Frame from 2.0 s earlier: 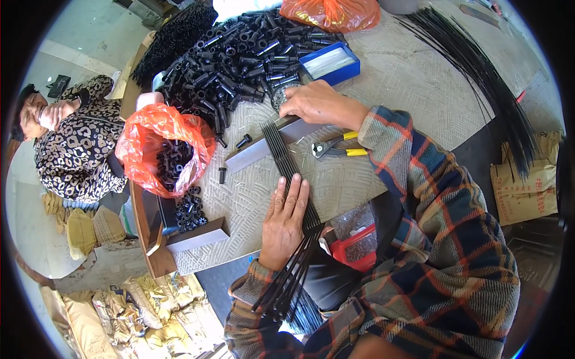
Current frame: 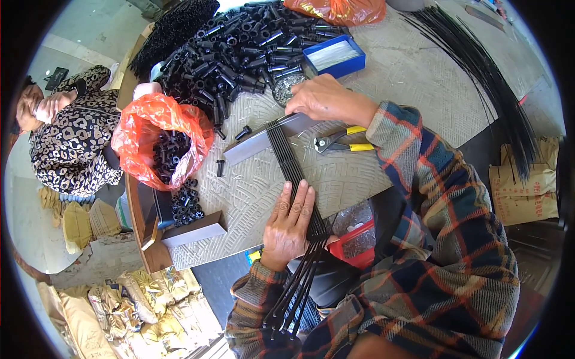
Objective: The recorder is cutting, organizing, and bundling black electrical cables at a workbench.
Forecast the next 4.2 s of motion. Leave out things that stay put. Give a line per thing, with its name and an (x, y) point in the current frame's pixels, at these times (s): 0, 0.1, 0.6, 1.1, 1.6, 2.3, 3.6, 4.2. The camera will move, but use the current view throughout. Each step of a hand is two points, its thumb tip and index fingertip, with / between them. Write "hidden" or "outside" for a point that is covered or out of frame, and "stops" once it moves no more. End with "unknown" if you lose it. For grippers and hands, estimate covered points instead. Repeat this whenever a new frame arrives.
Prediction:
bundle of thin black rods: (307, 208) (303, 210) (308, 209) (306, 210) (309, 210) (304, 205) (301, 263) (299, 262)
thin silver wire: (284, 120) (277, 125) (278, 122) (278, 122) (278, 122) (264, 118) hidden hidden
thin silver wire: hidden hidden hidden hidden hidden hidden (312, 259) (321, 268)
left hand: (332, 233)/(311, 191) (327, 235)/(305, 193) (332, 234)/(311, 189) (332, 236)/(310, 190) (328, 230)/(311, 189) (327, 221)/(309, 185) (302, 258)/(304, 240) (316, 267)/(317, 243)
right hand: (298, 110)/(292, 112) (290, 115)/(285, 117) (296, 111)/(290, 113) (290, 111)/(287, 112) (291, 110)/(291, 108) (328, 51)/(328, 51) (347, 238)/(319, 266) (352, 256)/(345, 262)

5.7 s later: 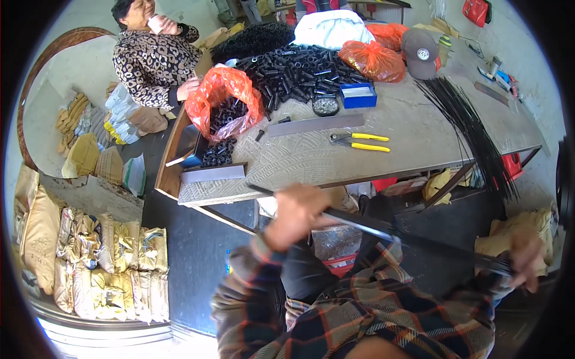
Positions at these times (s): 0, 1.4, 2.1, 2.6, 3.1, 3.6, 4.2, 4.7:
bundle of thin black rods: (386, 233) (322, 244) (324, 229) (327, 241) (338, 248) (343, 251) (343, 257) (343, 258)
thin silver wire: hidden (307, 227) (315, 206) (316, 209) (327, 205) (341, 211) (345, 219) (343, 219)
thin silver wire: hidden (306, 223) (314, 201) (315, 204) (326, 201) (340, 208) (343, 217) (342, 216)
black plastic sleeve: hidden hidden hidden hidden (322, 182) (325, 193) (328, 207) (327, 212)
black plastic cap: (284, 120) (284, 120) (284, 120) (289, 125) (331, 169) (336, 175) (330, 188) (330, 193)
left hand: (335, 219)/(316, 206) (315, 228)/(335, 229) (321, 207)/(329, 206) (324, 209)/(330, 214) (318, 207)/(332, 205) (326, 217)/(335, 218) (334, 229)/(328, 216) (333, 227)/(325, 217)
right hand: (488, 252)/(490, 241) (329, 215)/(311, 222) (300, 101)/(302, 97) (294, 124)/(294, 120) (321, 184)/(312, 177) (323, 190)/(319, 186) (319, 203)/(326, 200) (318, 210)/(325, 202)

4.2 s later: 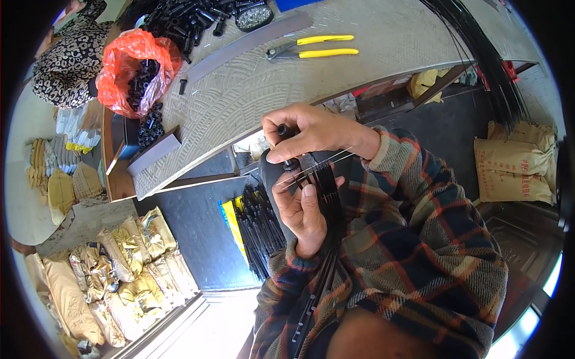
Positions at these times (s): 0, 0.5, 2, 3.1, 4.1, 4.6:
bundle of thin black rods: (332, 224) (332, 225) (323, 221) (325, 216) (320, 218) (318, 220)
thin silver wire: (319, 169) (317, 167) (297, 167) (285, 169) (307, 161) (287, 171)
thin silver wire: (315, 165) (313, 163) (295, 164) (283, 167) (304, 158) (284, 168)
black plastic sleeve: (289, 160) (291, 169) (282, 162) (263, 169) (287, 158) (277, 161)
black plastic cap: (285, 131) (286, 138) (349, 147) (312, 176) (268, 130) (258, 136)
left hand: (308, 187)/(293, 170) (306, 184)/(288, 171) (301, 179)/(278, 165) (271, 183)/(269, 173) (292, 177)/(287, 169) (289, 176)/(279, 158)
right hand: (274, 160)/(283, 149) (276, 170)/(284, 153) (323, 147)/(309, 144) (289, 185)/(287, 168) (267, 161)/(254, 141) (261, 162)/(246, 135)

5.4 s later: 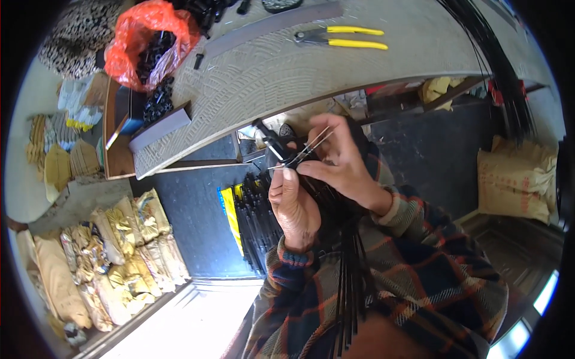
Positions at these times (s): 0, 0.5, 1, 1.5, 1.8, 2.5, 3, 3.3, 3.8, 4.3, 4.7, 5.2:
bundle of thin black rods: (340, 214) (345, 213) (342, 215) (345, 219) (342, 215) (275, 197) (258, 198) (241, 214) (250, 217) (253, 213) (250, 216) (243, 219)
thin silver wire: (304, 154) (299, 162) (295, 170) (299, 172) (297, 165) (320, 173) (282, 177) (257, 193) (260, 192) (258, 191) (268, 202) (262, 201)
thin silver wire: (301, 151) (296, 159) (293, 166) (295, 170) (292, 163) (316, 168) (279, 175) (254, 191) (257, 190) (254, 188) (265, 199) (258, 200)
black plastic sleeve: (279, 149) (268, 158) (264, 160) (267, 170) (268, 168) (275, 165) (248, 178) (231, 195) (236, 199) (233, 195) (239, 204) (240, 209)
black plastic cap: (263, 129) (249, 142) (244, 142) (244, 152) (244, 149) (249, 143) (223, 172) (207, 191) (211, 195) (209, 190) (215, 203) (217, 210)
left hand: (288, 168)/(290, 147) (277, 183)/(282, 157) (275, 186)/(282, 156) (275, 196)/(281, 162) (273, 190)/(275, 152) (302, 190)/(259, 162) (256, 192)/(245, 177) (243, 208)/(234, 191) (246, 208)/(239, 187) (246, 207)/(242, 186) (245, 217)/(252, 190) (238, 220)/(248, 191)
right hand: (301, 174)/(311, 125) (298, 179)/(296, 165) (299, 185)/(298, 179) (302, 192)/(297, 188) (299, 189)/(294, 186) (307, 190)/(303, 177) (279, 189)/(277, 174) (260, 199)/(260, 188) (260, 205)/(260, 197) (266, 199)/(266, 191) (268, 213)/(271, 202) (268, 215)/(266, 201)

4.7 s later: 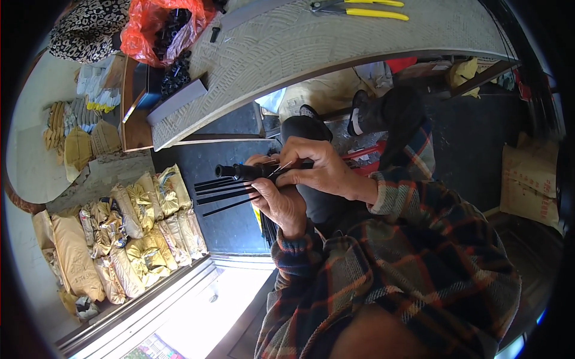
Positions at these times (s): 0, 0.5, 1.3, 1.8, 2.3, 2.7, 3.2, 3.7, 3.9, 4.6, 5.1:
bundle of thin black rods: (261, 186) (253, 189) (260, 186) (279, 145) (298, 171) (295, 199) (298, 206) (307, 237) (286, 236) (308, 224) (300, 206)
yellow-handled pliers: (347, 7) (347, 7) (347, 7) (345, 7) (359, 82) (373, 136) (367, 166) (386, 201) (374, 190) (382, 183) (366, 154)
thin silver wire: (279, 171) (274, 171) (300, 149) (318, 135) (335, 155) (330, 188) (323, 202) hidden hidden hidden hidden
thin silver wire: (277, 169) (270, 170) (298, 144) (318, 128) (335, 150) (330, 183) (321, 194) (329, 212) (328, 207) (324, 190) (321, 178)
black plastic sleeve: (250, 173) (251, 178) (260, 176) (297, 136) (313, 160) (310, 190) (305, 202) (315, 221) (300, 217) (318, 206) (308, 188)
black plastic cap: (226, 171) (228, 178) (243, 177) (284, 132) (305, 167) (300, 194) (306, 202) (311, 232) (292, 227) (315, 214) (303, 193)
left hand: (254, 185)/(264, 159) (247, 188)/(261, 160) (295, 170)/(281, 159) (319, 128)/(312, 126) (337, 142)/(319, 140) (336, 179)/(316, 172) (321, 192)/(305, 190) (349, 244)/(346, 193) (344, 231)/(327, 181) (354, 229)/(344, 174) (346, 199)/(315, 152)
right hand: (279, 183)/(283, 172) (279, 186)/(279, 171) (283, 174)/(266, 143) (358, 14)/(362, 2) (360, 70)/(350, 63) (369, 112)/(374, 112) (381, 134)/(380, 150) (422, 220)/(387, 188) (407, 204)/(374, 164) (415, 191)/(383, 167) (385, 156)/(375, 147)

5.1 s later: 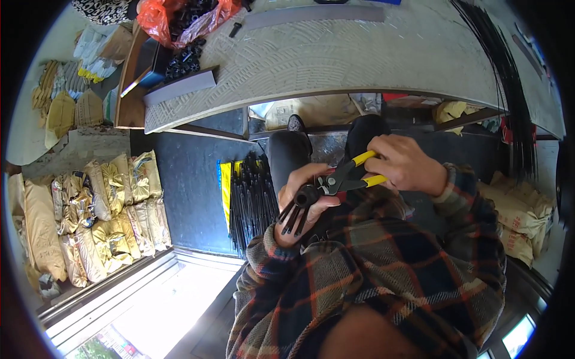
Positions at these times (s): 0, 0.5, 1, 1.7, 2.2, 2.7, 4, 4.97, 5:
bundle of thin black rods: (297, 211) (258, 218) (252, 212) (244, 205) (255, 225) (253, 212) (243, 185) stops
yellow-handled pliers: (359, 172) (309, 149) (304, 142) (338, 156) (352, 193) (342, 183) (323, 195) (323, 173) (322, 173)
thin silver wire: hidden hidden (294, 193) (286, 185) (299, 200) (297, 191) hidden hidden hidden
thin silver wire: (321, 188) (296, 190) (293, 185) hidden hidden hidden hidden hidden hidden
black plastic sleeve: (307, 195) (274, 205) (270, 201) (261, 193) (278, 208) (275, 196) (276, 172) (268, 170) (269, 170)
black plastic cap: (302, 199) (257, 214) (251, 207) (240, 199) (260, 218) (258, 202) (270, 161) (256, 166) (255, 167)
left hand: (342, 209)/(316, 163) (307, 189)/(271, 158) (302, 188)/(270, 150) (294, 183)/(264, 144) (307, 226)/(302, 173) (306, 215)/(305, 172) (250, 184)/(302, 162) (253, 171)/(285, 161) (251, 172)/(285, 159)
right hand: (375, 176)/(368, 167) (306, 200)/(304, 174) (309, 185)/(308, 177) (332, 149)/(318, 138) (376, 215)/(348, 196) (373, 195)/(356, 177) (357, 202)/(362, 217) (331, 188)/(330, 167) (328, 186)/(328, 166)

